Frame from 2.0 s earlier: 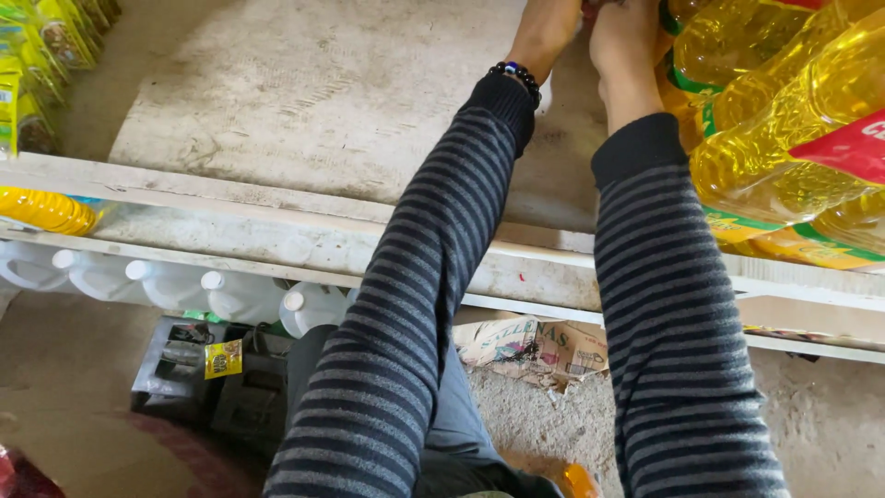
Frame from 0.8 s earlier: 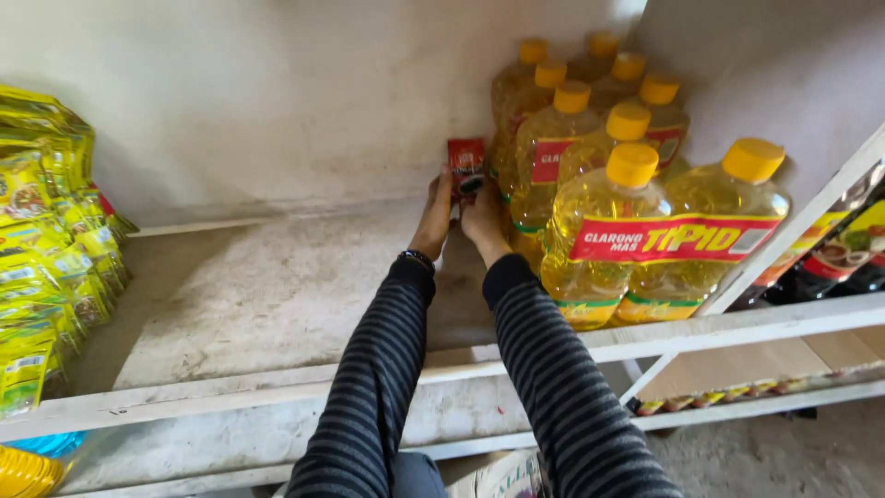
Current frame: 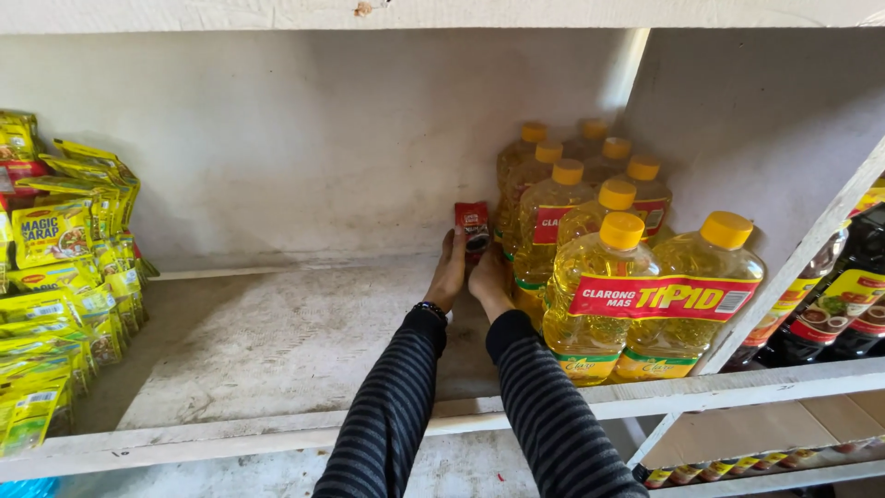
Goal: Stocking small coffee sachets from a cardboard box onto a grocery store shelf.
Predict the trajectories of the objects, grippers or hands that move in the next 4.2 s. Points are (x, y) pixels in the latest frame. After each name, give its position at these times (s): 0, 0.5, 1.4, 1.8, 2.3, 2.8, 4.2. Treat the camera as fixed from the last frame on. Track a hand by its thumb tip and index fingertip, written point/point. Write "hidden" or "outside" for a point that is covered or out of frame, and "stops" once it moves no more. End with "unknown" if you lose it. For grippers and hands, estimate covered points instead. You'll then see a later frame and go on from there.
small red coffee sachet: (473, 230) (484, 247) hidden hidden hidden hidden hidden
left hand: (458, 227)/(451, 229) (455, 249)/(434, 234) outside outside outside unknown
right hand: (481, 259)/(491, 245) (476, 289)/(476, 284) outside outside outside outside outside

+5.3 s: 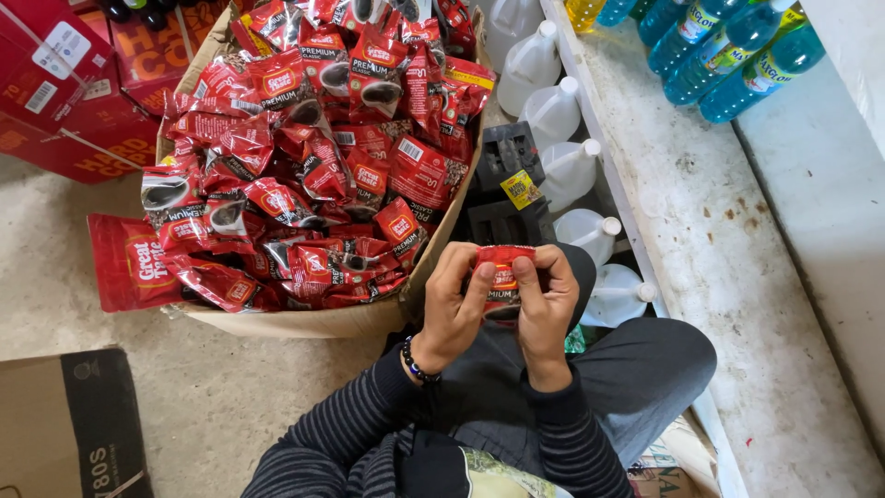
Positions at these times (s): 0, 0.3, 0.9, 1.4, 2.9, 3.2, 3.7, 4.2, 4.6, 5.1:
small red coffee sachet: (502, 279) (503, 275) (480, 260) (484, 267) (603, 263) (603, 263) (599, 273) (624, 315) (657, 344) (763, 352)
left hand: (490, 264)/(489, 257) (492, 255)/(498, 250) (461, 222)/(471, 219) (471, 223)/(476, 234) (566, 281)/(562, 255) (568, 278)/(562, 263) (566, 281)/(561, 277) (598, 321)/(583, 321) (624, 346)/(612, 345) (716, 349)/(713, 310)
right hand: (520, 260)/(521, 266) (526, 254)/(524, 267) (503, 290)/(525, 272) (515, 290)/(527, 287) (600, 289)/(600, 265) (600, 291)/(601, 267) (613, 295)/(621, 264) (658, 290)/(655, 289) (697, 316)/(692, 316) (780, 380)/(793, 371)

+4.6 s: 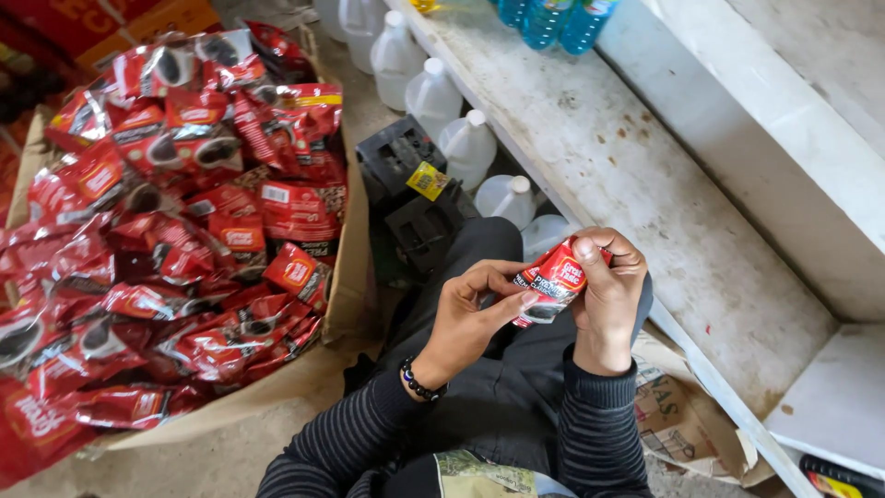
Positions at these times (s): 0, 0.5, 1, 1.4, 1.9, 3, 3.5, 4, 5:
small red coffee sachet: (553, 284) (640, 255) (878, 263) outside outside outside outside outside outside
left hand: (528, 297)/(519, 300) (601, 268)/(587, 233) (799, 264)/(798, 238) outside outside outside outside outside outside
right hand: (583, 242)/(580, 244) (667, 273)/(676, 259) (850, 326)/(876, 309) outside outside outside outside outside outside

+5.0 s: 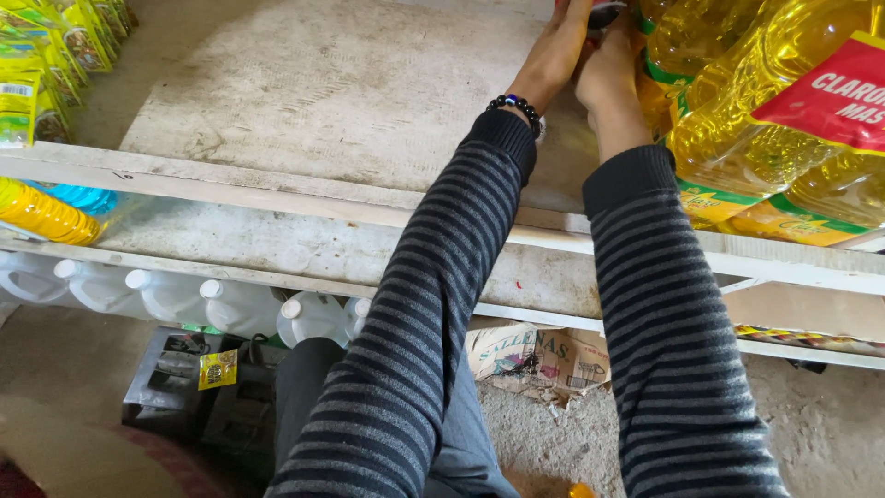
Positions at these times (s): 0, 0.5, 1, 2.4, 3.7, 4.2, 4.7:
small red coffee sachet: (603, 11) (602, 19) (598, 24) (598, 10) (617, 63) stops
left hand: outside (581, 4)/outside (579, 9)/(580, 3) outside/(558, 11) (456, 230)/(357, 128) (331, 490)/(272, 465) outside
right hand: (592, 33)/(619, 1) (593, 36)/(624, 12) (575, 54)/(611, 25) (688, 154)/(708, 135) (477, 192)/(481, 169) (390, 399)/(385, 368) (365, 471)/(338, 437)

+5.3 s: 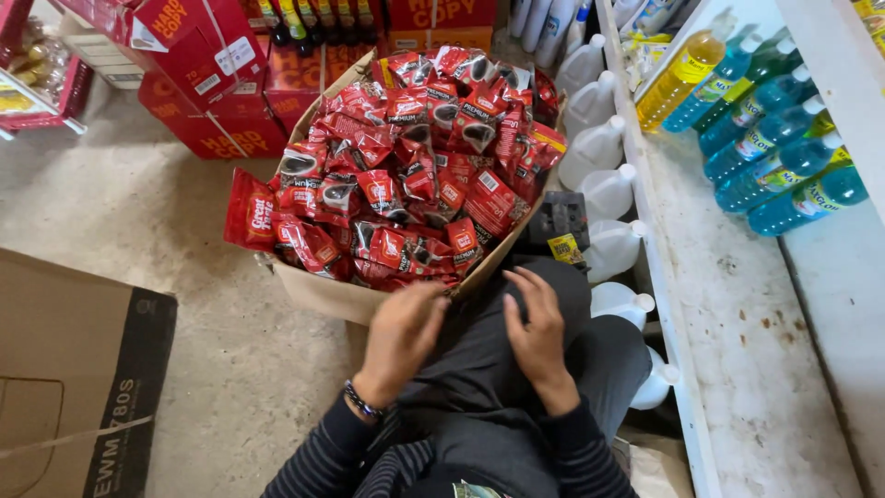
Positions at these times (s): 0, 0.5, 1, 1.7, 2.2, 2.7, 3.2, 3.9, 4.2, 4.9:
small red coffee sachet: (404, 253) (421, 250) (587, 273) (809, 497) (789, 494) outside outside (778, 490) (776, 487) outside
left hand: (442, 304)/(440, 285) (400, 250)/(385, 227) (599, 285)/(598, 248) outside/(854, 474) outside/(828, 484) outside outside (822, 477)/(818, 482) (820, 473)/(816, 480) outside/(819, 497)
right hand: (514, 296)/(517, 270) (456, 263)/(458, 249) (611, 311)/(612, 313) outside outside outside outside outside outside outside

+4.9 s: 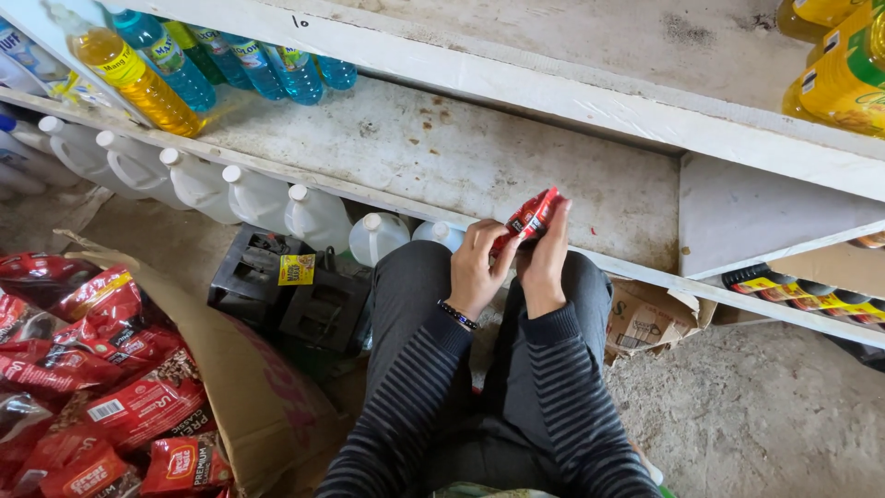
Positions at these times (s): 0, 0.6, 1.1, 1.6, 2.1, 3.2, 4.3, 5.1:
small red coffee sachet: (531, 221) (532, 225) (532, 224) (480, 214) (490, 218) (729, 126) outside outside
left hand: (517, 239)/(501, 227) (522, 244)/(513, 222) (519, 241)/(510, 216) (465, 217)/(468, 208) (474, 223)/(477, 215) (684, 190)/(680, 127) outside outside
right hand: (569, 202)/(544, 200) (562, 200)/(539, 214) (560, 201)/(538, 214) (522, 203)/(510, 213) (509, 206)/(511, 215) (726, 187)/(760, 157) outside outside

